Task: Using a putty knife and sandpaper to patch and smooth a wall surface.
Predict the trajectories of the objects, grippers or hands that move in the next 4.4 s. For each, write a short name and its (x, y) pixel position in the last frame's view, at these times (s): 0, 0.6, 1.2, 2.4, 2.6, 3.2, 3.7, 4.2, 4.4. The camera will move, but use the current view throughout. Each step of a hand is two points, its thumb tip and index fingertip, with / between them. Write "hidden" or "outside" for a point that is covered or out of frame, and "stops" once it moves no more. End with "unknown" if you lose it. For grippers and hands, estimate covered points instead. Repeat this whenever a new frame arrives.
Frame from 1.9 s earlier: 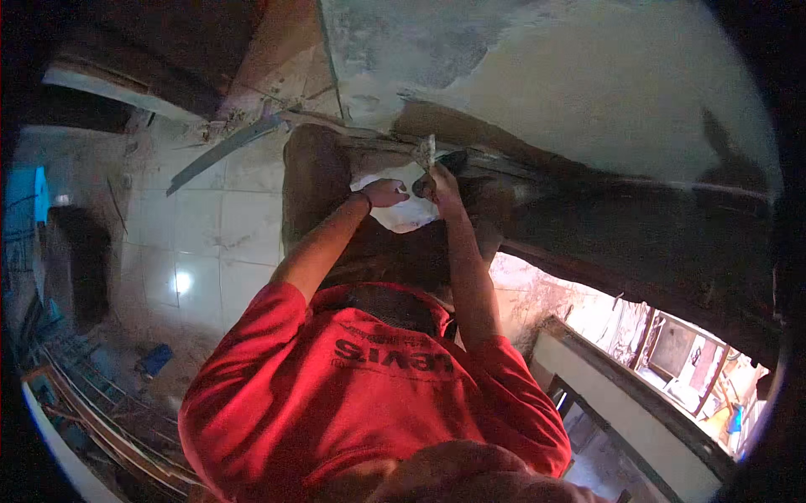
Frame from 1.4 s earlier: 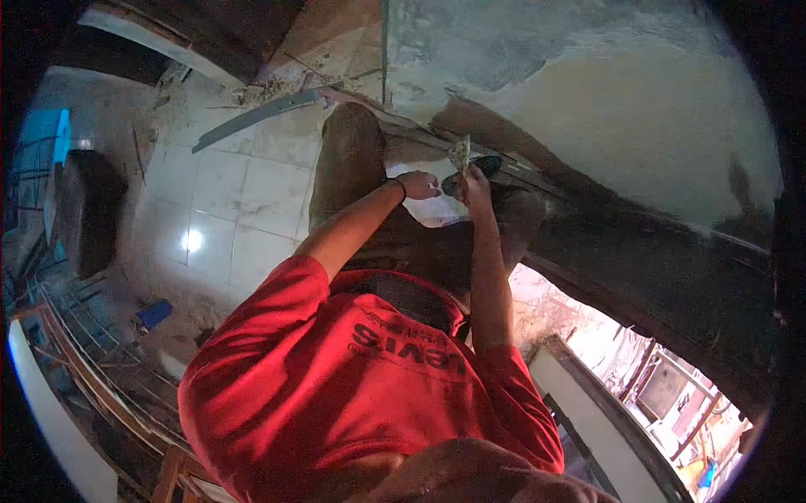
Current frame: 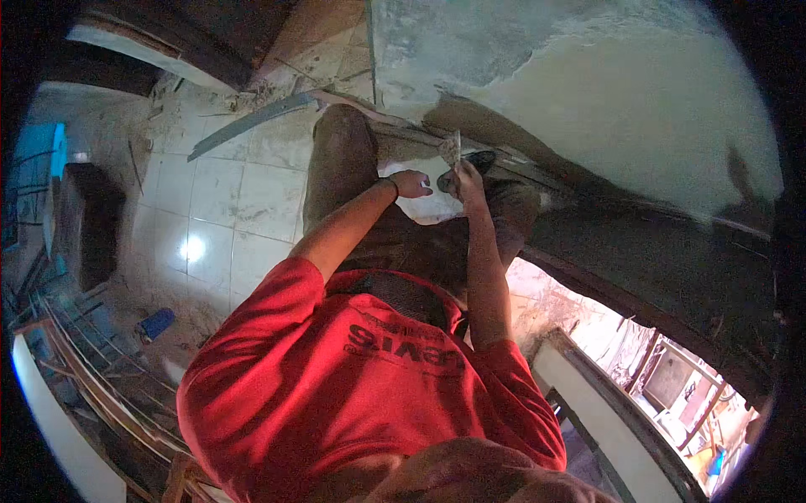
metal putty knife: (453, 158) (454, 156) (453, 158) (452, 156) (452, 156) (452, 157) (451, 155) (448, 155) (437, 163)
left hand: (431, 195)/(426, 185) (430, 194)/(425, 184) (428, 195)/(423, 185) (429, 195)/(423, 186) (428, 194)/(422, 185) (429, 194)/(423, 185) (429, 195)/(424, 184) (429, 169)/(420, 143) (428, 170)/(421, 146)
right hand: (456, 163)/(454, 161) (455, 163)/(455, 158) (455, 163)/(453, 161) (454, 163)/(456, 159) (455, 163)/(456, 159) (454, 163)/(454, 160) (454, 162)/(455, 160) (442, 167)/(453, 155) (433, 176)/(442, 161)

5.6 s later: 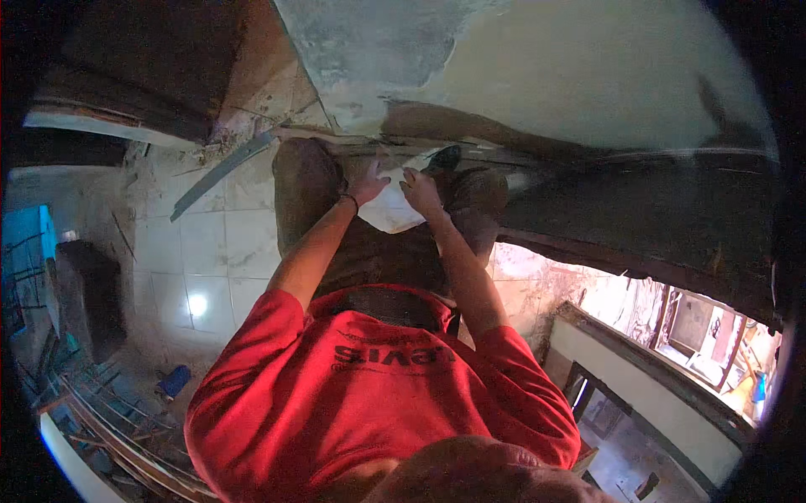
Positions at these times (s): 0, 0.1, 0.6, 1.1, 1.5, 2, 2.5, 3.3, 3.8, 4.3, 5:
metal putty knife: (397, 163) (398, 163) (398, 163) (398, 165) (398, 164) (398, 166) (399, 165) (399, 165) (399, 165) (399, 165) (439, 95)
left hand: (390, 179)/(380, 158) (390, 181)/(379, 159) (393, 187)/(383, 164) (394, 188)/(382, 164) (394, 188)/(386, 165) (396, 190)/(392, 176) (395, 191)/(392, 177) (396, 191)/(393, 178) (395, 192)/(392, 178) (397, 193)/(393, 179) (427, 100)/(441, 103)
right hand: (400, 184)/(405, 170) (399, 184)/(405, 169) (401, 185)/(405, 170) (401, 184)/(406, 171) (401, 183)/(407, 169) (400, 183)/(405, 169) (401, 184)/(405, 170) (401, 184)/(405, 170) (401, 185)/(406, 172) (402, 182)/(406, 168) (450, 108)/(447, 93)

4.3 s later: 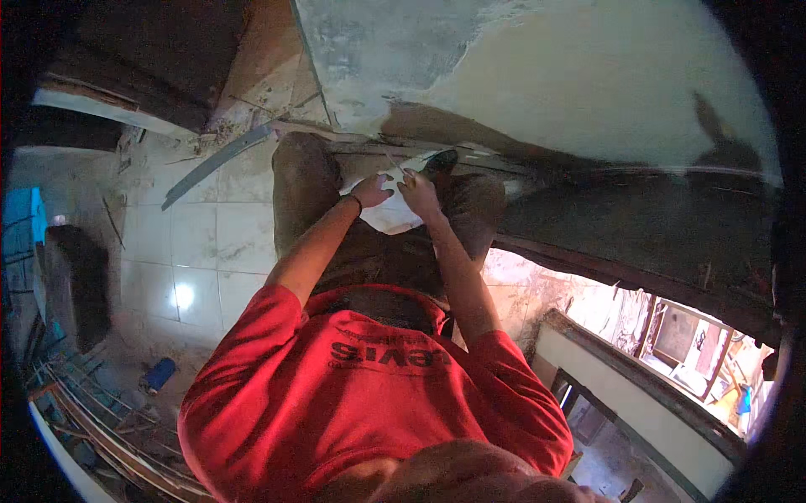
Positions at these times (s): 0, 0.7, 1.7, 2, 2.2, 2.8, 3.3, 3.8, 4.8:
metal putty knife: (398, 166) (445, 99) (440, 94) stops
left hand: (393, 193)/(390, 179) (432, 103)/(446, 108) (430, 96)/(445, 105) (427, 96)/(441, 105) (428, 93)/(442, 103) (429, 86)/(442, 99) (426, 85)/(440, 94) (431, 89)/(441, 99) (430, 89)/(438, 92)
right hand: (400, 183)/(405, 169) (456, 113)/(454, 99) (452, 103)/(451, 92) (449, 104)/(446, 92) (449, 104)/(448, 93) (450, 106)/(449, 94) (450, 108)/(449, 96) (449, 104)/(449, 93) (445, 107)/(443, 95)

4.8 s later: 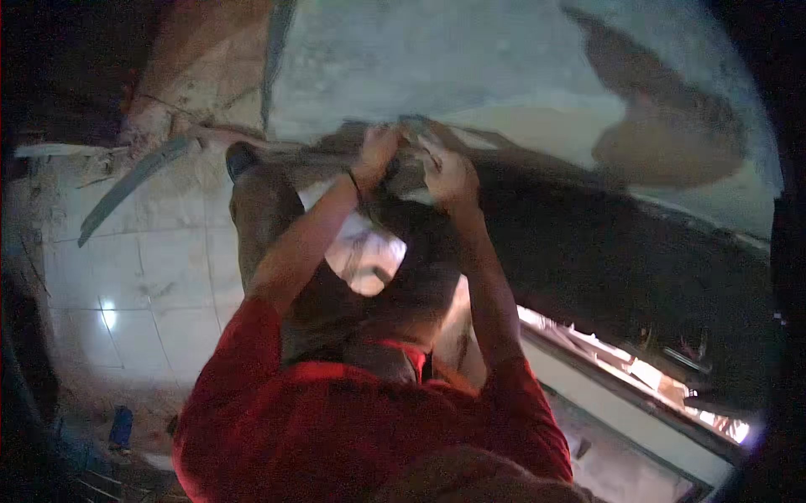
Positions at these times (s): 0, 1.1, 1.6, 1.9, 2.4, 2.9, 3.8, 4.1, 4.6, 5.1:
metal putty knife: (416, 135) (423, 136) (419, 137) (414, 140) (422, 141) (413, 135) (409, 136) (395, 135) (380, 172) (363, 193)
left hand: (405, 121)/(412, 124) (410, 128)/(421, 133) (402, 138)/(409, 133) (402, 139)/(409, 135) (405, 131)/(410, 131) (402, 135)/(405, 128) (397, 132)/(399, 130) (395, 149)/(397, 139) (371, 166)/(376, 171) (337, 182)/(342, 179)
right hand: (428, 154)/(426, 136) (431, 155)/(430, 136) (430, 161)/(430, 143) (430, 163)/(431, 144) (433, 166)/(432, 149) (429, 156)/(430, 139) (421, 159)/(419, 141) (408, 157)/(408, 139) (379, 201)/(383, 187) (367, 210)/(370, 194)

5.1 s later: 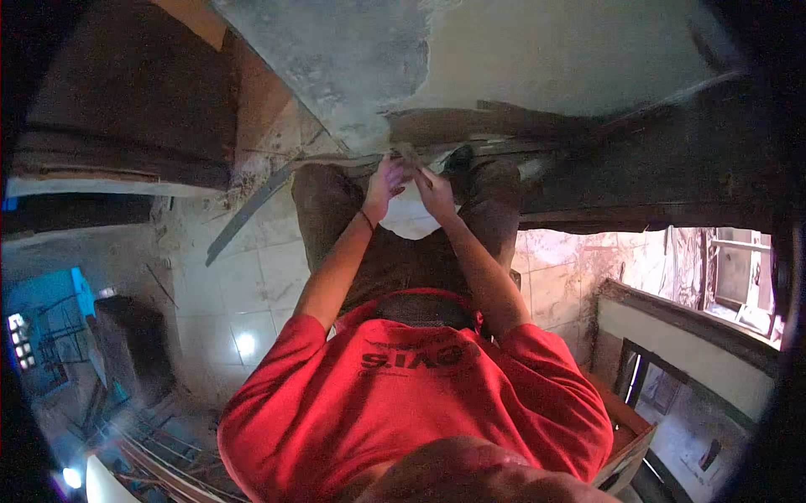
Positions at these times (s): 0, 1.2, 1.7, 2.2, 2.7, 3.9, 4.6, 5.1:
metal putty knife: (409, 162) (437, 149) (437, 150) (436, 150) (435, 149) (433, 150) (431, 151) (408, 156)
right hand: (417, 176)/(418, 163) (444, 162)/(442, 159) (443, 163)/(442, 160) (442, 162)/(441, 158) (440, 162)/(441, 158) (440, 163)/(438, 158) (437, 163)/(436, 158) (421, 171)/(415, 167)

